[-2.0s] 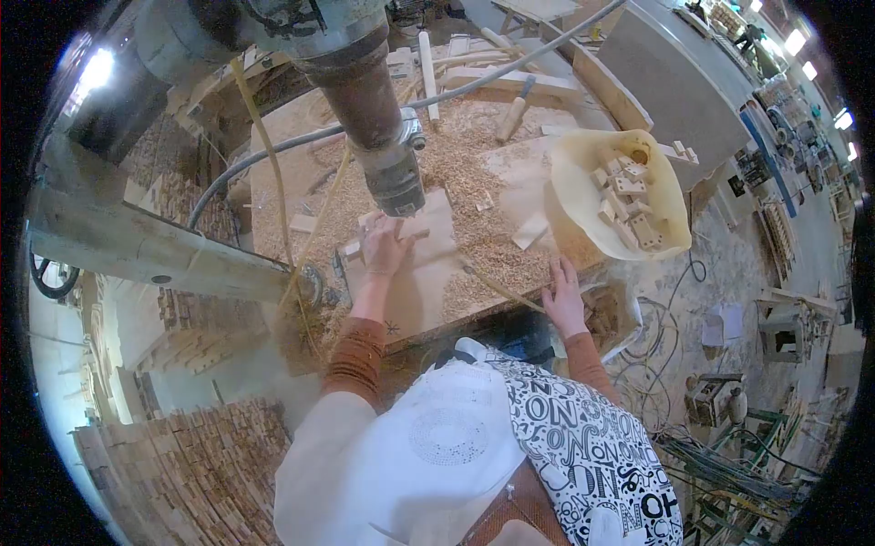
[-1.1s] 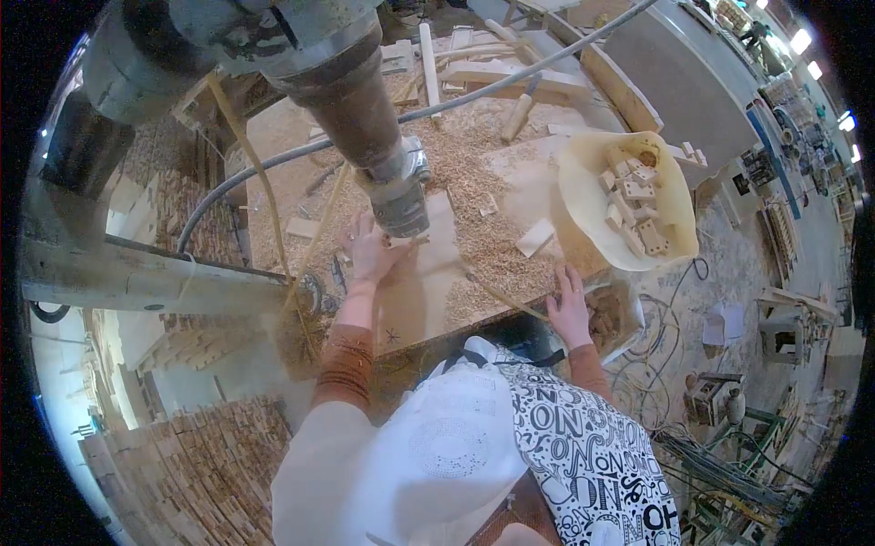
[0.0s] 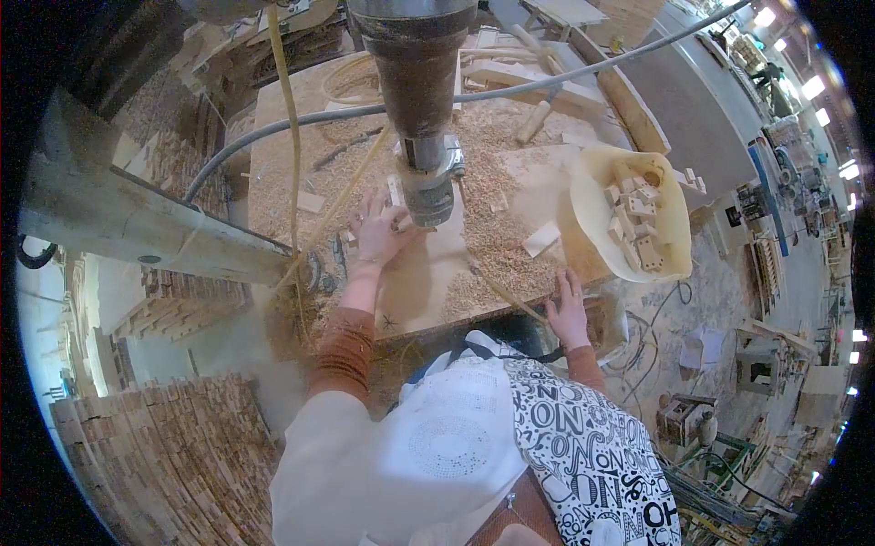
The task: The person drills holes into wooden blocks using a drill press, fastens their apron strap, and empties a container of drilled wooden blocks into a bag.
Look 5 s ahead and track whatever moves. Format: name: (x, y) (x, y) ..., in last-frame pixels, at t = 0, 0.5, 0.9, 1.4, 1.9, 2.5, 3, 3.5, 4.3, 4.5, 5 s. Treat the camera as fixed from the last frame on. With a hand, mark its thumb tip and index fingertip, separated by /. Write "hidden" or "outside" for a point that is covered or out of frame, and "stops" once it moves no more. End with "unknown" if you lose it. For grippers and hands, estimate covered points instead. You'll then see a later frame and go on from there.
small wooden block: (412, 224) (410, 224) (407, 224) (414, 225) (590, 225) hidden hidden hidden hidden hidden hidden
small wooden block: (541, 239) (541, 239) (541, 239) (541, 239) (541, 239) (558, 231) (446, 257) (461, 281) (428, 233) (425, 222) (415, 224)
left hand: (412, 232)/(403, 213) (414, 232)/(404, 214) (414, 232)/(403, 215) (419, 235)/(402, 209) (574, 234)/(567, 197) (566, 229)/(553, 213) (453, 264)/(449, 251) (449, 263)/(457, 272) (427, 250)/(419, 229) (426, 235)/(417, 215) (408, 236)/(402, 215)
right hand: (550, 303)/(561, 271) (549, 302)/(562, 272) (548, 300)/(562, 271) (549, 299)/(564, 270) (552, 301)/(566, 273) (552, 302)/(566, 273) (549, 301)/(564, 272) (504, 298)/(511, 268) (501, 297)/(498, 274) (510, 300)/(509, 274) (516, 303)/(515, 281)

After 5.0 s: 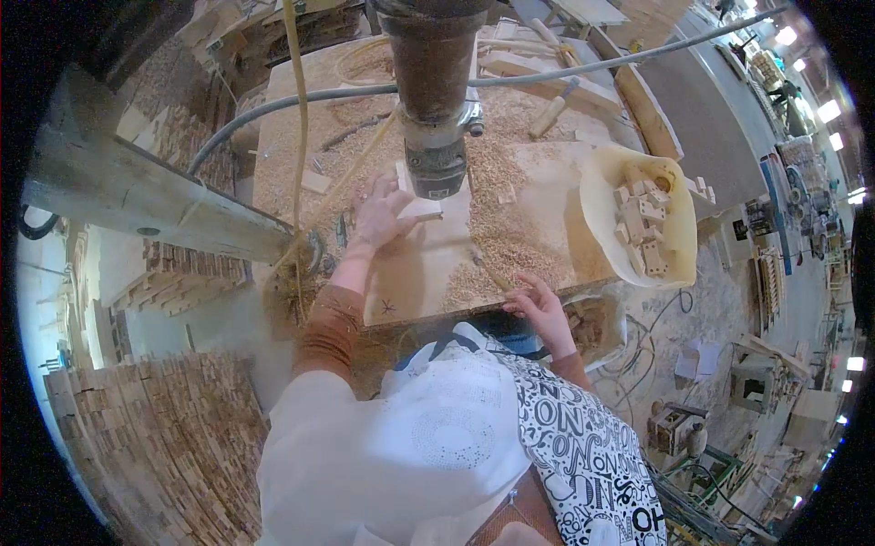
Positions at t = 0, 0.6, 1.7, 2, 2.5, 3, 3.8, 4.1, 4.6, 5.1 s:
small wooden block: (421, 210) (422, 212) (418, 210) (417, 209) (416, 210) (412, 212) (433, 249) (427, 234) (435, 214) (422, 210)
left hand: (413, 222)/(408, 201) (412, 221)/(409, 199) (414, 221)/(409, 201) (412, 220)/(408, 201) (413, 223)/(405, 199) (408, 223)/(399, 190) (425, 244)/(425, 233) (436, 260)/(439, 238) (430, 229)/(423, 207) (419, 223)/(414, 191)
right hand: (518, 297)/(518, 275) (517, 297)/(514, 280) (512, 297)/(508, 282) (513, 297)/(509, 282) (513, 299)/(509, 284) (510, 299)/(506, 285) (526, 309)/(520, 296) (518, 306)/(512, 294) (518, 304)/(512, 292) (522, 298)/(515, 287)

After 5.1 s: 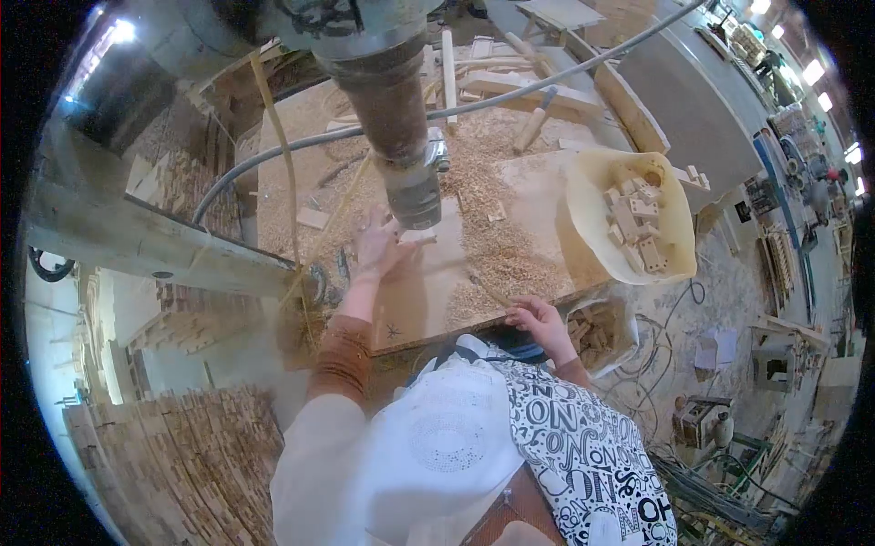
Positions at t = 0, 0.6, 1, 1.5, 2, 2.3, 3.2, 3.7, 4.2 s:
left hand: (414, 249)/(406, 219) (411, 247)/(401, 225) (409, 245)/(401, 227) (409, 246)/(401, 230) (409, 248)/(402, 230) (410, 248)/(401, 231) (428, 263)/(418, 242) (629, 246)/(619, 207) (620, 248)/(627, 248)
right hand: (518, 310)/(511, 301) (522, 309)/(515, 298) (518, 312)/(511, 301) (512, 317)/(505, 306) (508, 322)/(502, 311) (504, 327)/(498, 317) (573, 377)/(568, 365) (599, 421)/(596, 410) (602, 462)/(602, 453)

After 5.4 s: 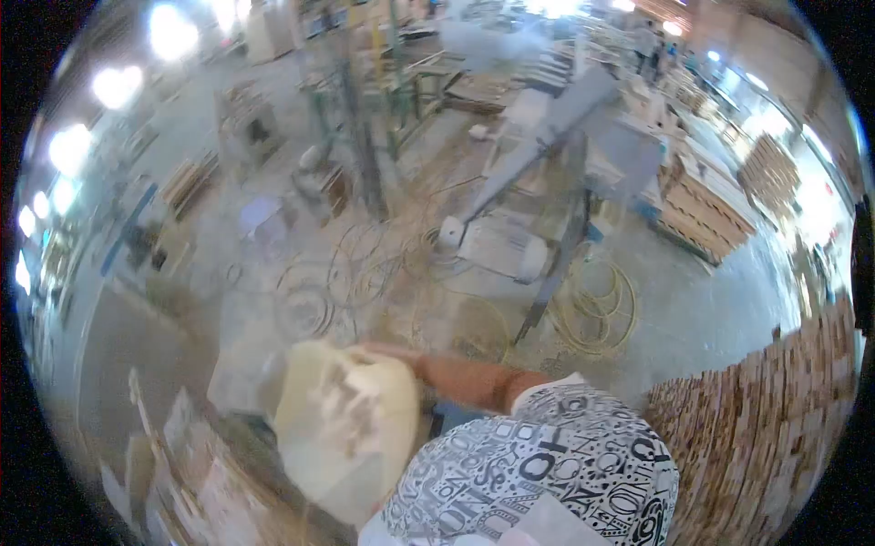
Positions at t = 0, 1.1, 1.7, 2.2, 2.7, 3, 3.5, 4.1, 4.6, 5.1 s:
yellow plastic container: (347, 426) (321, 365) (300, 356) (366, 297) (476, 326) (530, 359) (529, 413) (574, 419) (583, 386) (603, 405)
left hand: (360, 443)/(355, 426) (321, 428)/(328, 423) (317, 412)/(324, 404) (357, 433)/(365, 428) (320, 409)/(333, 416) (338, 422)/(344, 426) (381, 431)/(382, 431) (423, 374)/(423, 373) (471, 337)/(470, 337) (461, 351)/(461, 347)
right hand: (363, 351)/(350, 361) (336, 319)/(330, 314) (294, 314)/(286, 310) (384, 271)/(376, 261) (491, 329)/(502, 321) (545, 367)/(555, 365) (551, 423)/(558, 417) (566, 421)/(574, 423) (595, 407)/(602, 410) (597, 416)/(606, 408)

